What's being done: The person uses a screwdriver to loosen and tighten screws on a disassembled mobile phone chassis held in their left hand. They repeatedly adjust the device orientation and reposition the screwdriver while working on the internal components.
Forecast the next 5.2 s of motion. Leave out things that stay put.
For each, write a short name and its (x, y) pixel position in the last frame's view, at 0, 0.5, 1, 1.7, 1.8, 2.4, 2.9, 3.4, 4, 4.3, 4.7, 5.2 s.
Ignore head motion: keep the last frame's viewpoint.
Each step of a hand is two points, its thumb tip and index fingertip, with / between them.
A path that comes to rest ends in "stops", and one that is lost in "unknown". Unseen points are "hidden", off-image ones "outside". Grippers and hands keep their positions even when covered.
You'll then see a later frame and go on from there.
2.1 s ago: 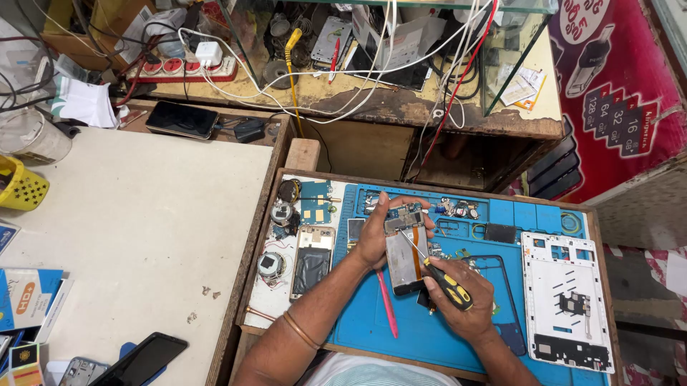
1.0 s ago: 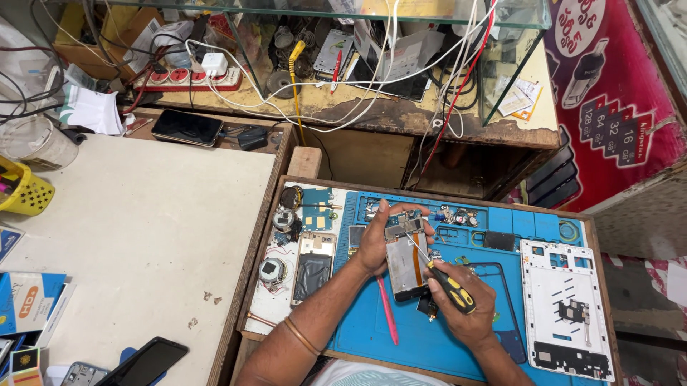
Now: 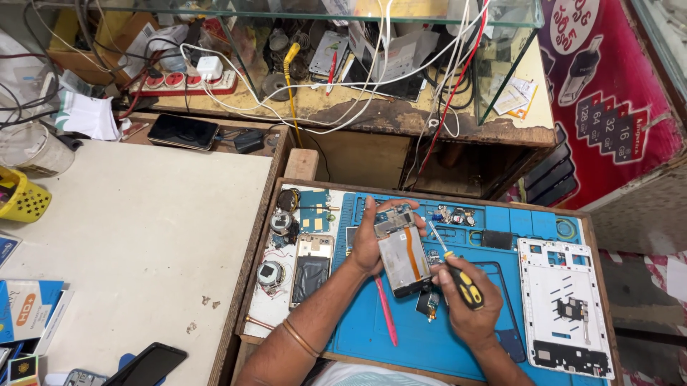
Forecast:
phone chassis with orange ribbon cable: (403, 251) (404, 258) (419, 242) (421, 244) (421, 244) (419, 244) (416, 245) (417, 244) (427, 239) stops
black and yellow screwdriver: (457, 273) (439, 280) (452, 273) (456, 273) (456, 274) (453, 274) (451, 274) (453, 273) (459, 268) stops
left hand: (366, 199)/(414, 206) (378, 205)/(424, 212) (392, 204)/(400, 198) (393, 207)/(400, 200) (394, 208)/(399, 200) (395, 205)/(399, 202) (395, 203)/(397, 204) (396, 203)/(398, 204) (402, 208)/(410, 192) (403, 215)/(410, 190) (405, 217)/(410, 192) (399, 209)/(405, 195)
right hand: (441, 275)/(447, 257) (423, 280)/(413, 279) (434, 267)/(426, 263) (438, 269)/(430, 267) (438, 269)/(429, 267) (434, 269)/(427, 264) (431, 270)/(424, 264) (434, 269)/(426, 264) (443, 263)/(436, 262) (450, 262)/(440, 259) (449, 263)/(442, 260) (443, 264)/(435, 263)

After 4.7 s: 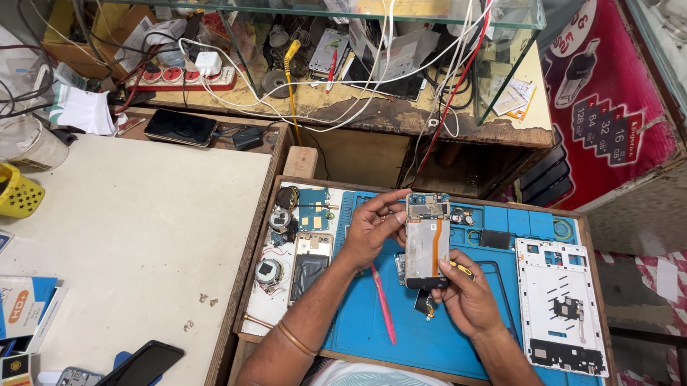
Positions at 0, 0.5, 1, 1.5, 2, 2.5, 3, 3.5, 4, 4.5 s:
phone chassis with orange ribbon cable: (427, 240) (423, 241) (427, 238) (421, 241) (420, 241) (417, 244) (412, 247) (405, 236) (416, 231) (421, 232)
black and yellow screwdriver: (459, 268) (457, 269) (459, 268) (454, 270) (455, 271) (452, 273) (448, 276) (449, 277) (466, 271) (475, 268)
left hand: (403, 216)/(409, 191) (398, 208)/(404, 194) (404, 214)/(407, 191) (405, 210)/(409, 196) (402, 208)/(407, 212) (411, 218)/(414, 213) (409, 221)/(409, 216) (394, 209)/(394, 206) (391, 211)/(392, 212) (400, 213)/(409, 224)
right hand: (446, 262)/(440, 259) (440, 264)/(433, 262) (444, 263)/(436, 262) (437, 266)/(428, 263) (437, 265)/(428, 264) (433, 269)/(426, 267) (430, 272)/(423, 266) (431, 276)/(424, 266) (451, 264)/(445, 260) (459, 257)/(454, 253)

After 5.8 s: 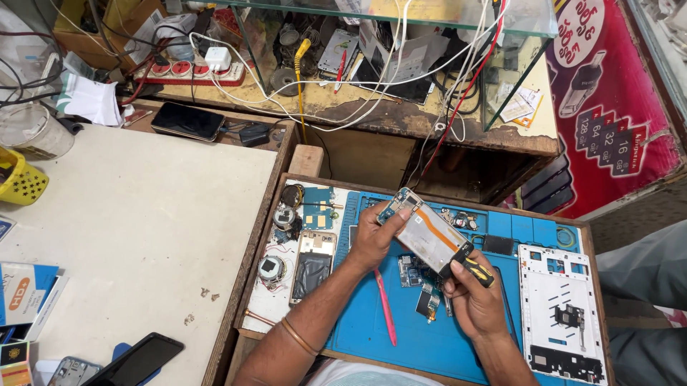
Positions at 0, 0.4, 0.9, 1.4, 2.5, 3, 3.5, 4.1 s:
phone chassis with orange ribbon cable: (425, 233) (420, 233) (411, 241) (418, 240) (426, 243) (444, 249) (420, 242) (425, 250)
black and yellow screwdriver: (474, 268) (466, 273) (455, 282) (466, 274) (484, 274) (508, 270) (511, 264) (442, 287)
left hand: (406, 212)/(413, 221) (395, 199)/(402, 208) (397, 202)/(401, 214) (382, 195)/(407, 193) (382, 204)/(411, 197) (423, 278)/(431, 215) (407, 270)/(400, 213) (410, 279)/(405, 223)
right hand: (457, 265)/(451, 252) (445, 272)/(443, 260) (433, 280)/(428, 275) (449, 269)/(443, 268) (470, 263)/(463, 261) (491, 253)/(486, 256) (503, 259)/(506, 244) (427, 287)/(434, 270)

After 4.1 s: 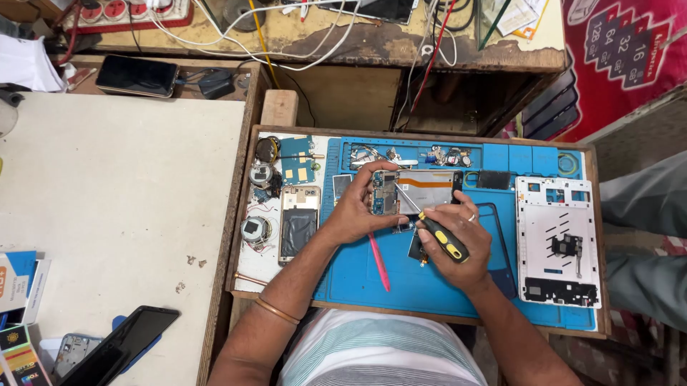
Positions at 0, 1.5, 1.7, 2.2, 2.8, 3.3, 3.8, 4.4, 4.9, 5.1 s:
phone chassis with orange ribbon cable: (418, 193) (408, 177) (405, 173) (406, 177) (399, 171) (399, 171) (403, 170) (408, 178) stops
black and yellow screwdriver: (436, 229) (424, 235) (424, 237) (422, 237) (418, 241) (432, 230) (438, 225) (432, 224) stops
left hand: (404, 223)/(395, 167) (404, 207)/(387, 157) (402, 204)/(383, 154) (403, 207)/(386, 158) (398, 200)/(378, 154) (395, 201)/(374, 152) (396, 200)/(378, 150) (400, 209)/(384, 157) stops
right hand: (421, 231)/(427, 213) (411, 238)/(415, 219) (410, 239)/(414, 220) (407, 241)/(411, 221) (404, 242)/(407, 225) (418, 234)/(419, 215) (425, 229)/(427, 210) (419, 229)/(422, 208) stops

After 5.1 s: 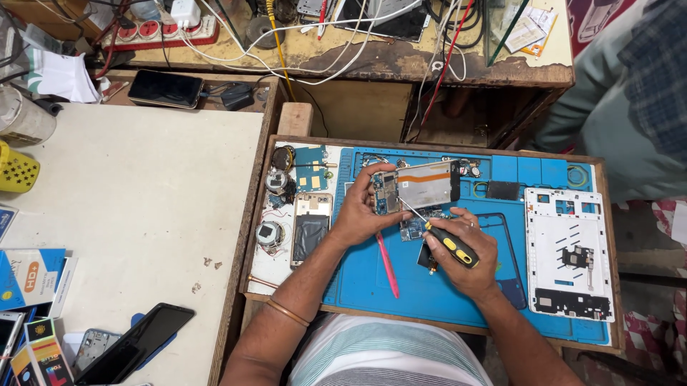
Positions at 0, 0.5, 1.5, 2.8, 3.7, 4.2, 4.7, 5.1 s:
phone chassis with orange ribbon cable: (415, 188) (423, 196) (427, 206) (424, 199) (417, 190) (417, 190) (418, 192) (415, 197)
black and yellow screwdriver: (442, 237) (444, 234) (436, 237) (436, 240) (429, 246) (429, 246) (455, 244) (482, 197)
left hand: (409, 217)/(395, 168) (412, 225)/(403, 174) (414, 234)/(411, 183) (414, 226)/(408, 177) (411, 219)/(397, 173) (412, 219)/(397, 173) (408, 219)/(395, 169) (395, 210)/(397, 162)
right hand: (429, 241)/(432, 222) (431, 239)/(434, 220) (421, 242)/(428, 220) (422, 242)/(424, 223) (415, 249)/(418, 228) (415, 249)/(419, 229) (438, 236)/(444, 224) (462, 216)/(471, 197)

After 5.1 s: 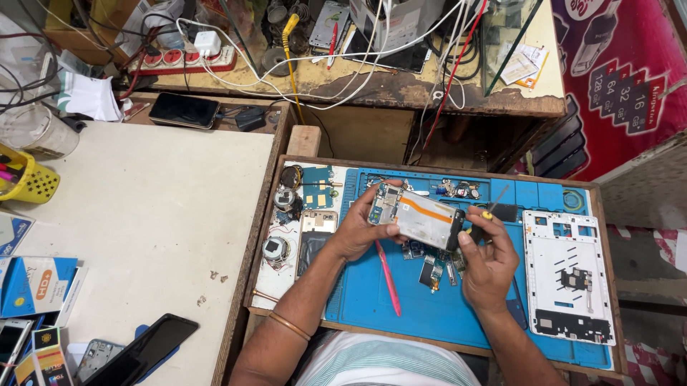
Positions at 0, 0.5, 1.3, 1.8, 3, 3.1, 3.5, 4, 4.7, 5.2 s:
phone chassis with orange ribbon cable: (416, 217) (402, 220) (414, 216) (412, 220) (403, 222) (400, 221) (394, 217) (392, 219) (404, 236) (400, 239)
black and yellow screwdriver: (482, 219) (453, 242) (452, 247) (449, 251) (435, 250) (435, 250) (453, 237) (450, 238) (439, 256) (435, 260)
left hand: (397, 229)/(400, 183) (387, 206)/(396, 200) (406, 224)/(413, 211) (406, 226)/(414, 214) (398, 211)/(408, 205) (396, 210)/(405, 207) (388, 203)/(398, 197) (382, 199)/(395, 200) (402, 214)/(405, 207) (409, 224)/(406, 203)
right hand: (463, 237)/(471, 219) (438, 243)/(434, 228) (437, 244)/(429, 251) (428, 246)/(430, 250) (420, 254)/(422, 245) (418, 255)/(421, 245) (440, 245)/(446, 217) (442, 244)/(441, 221) (422, 255)/(417, 260) (415, 260)/(413, 255)

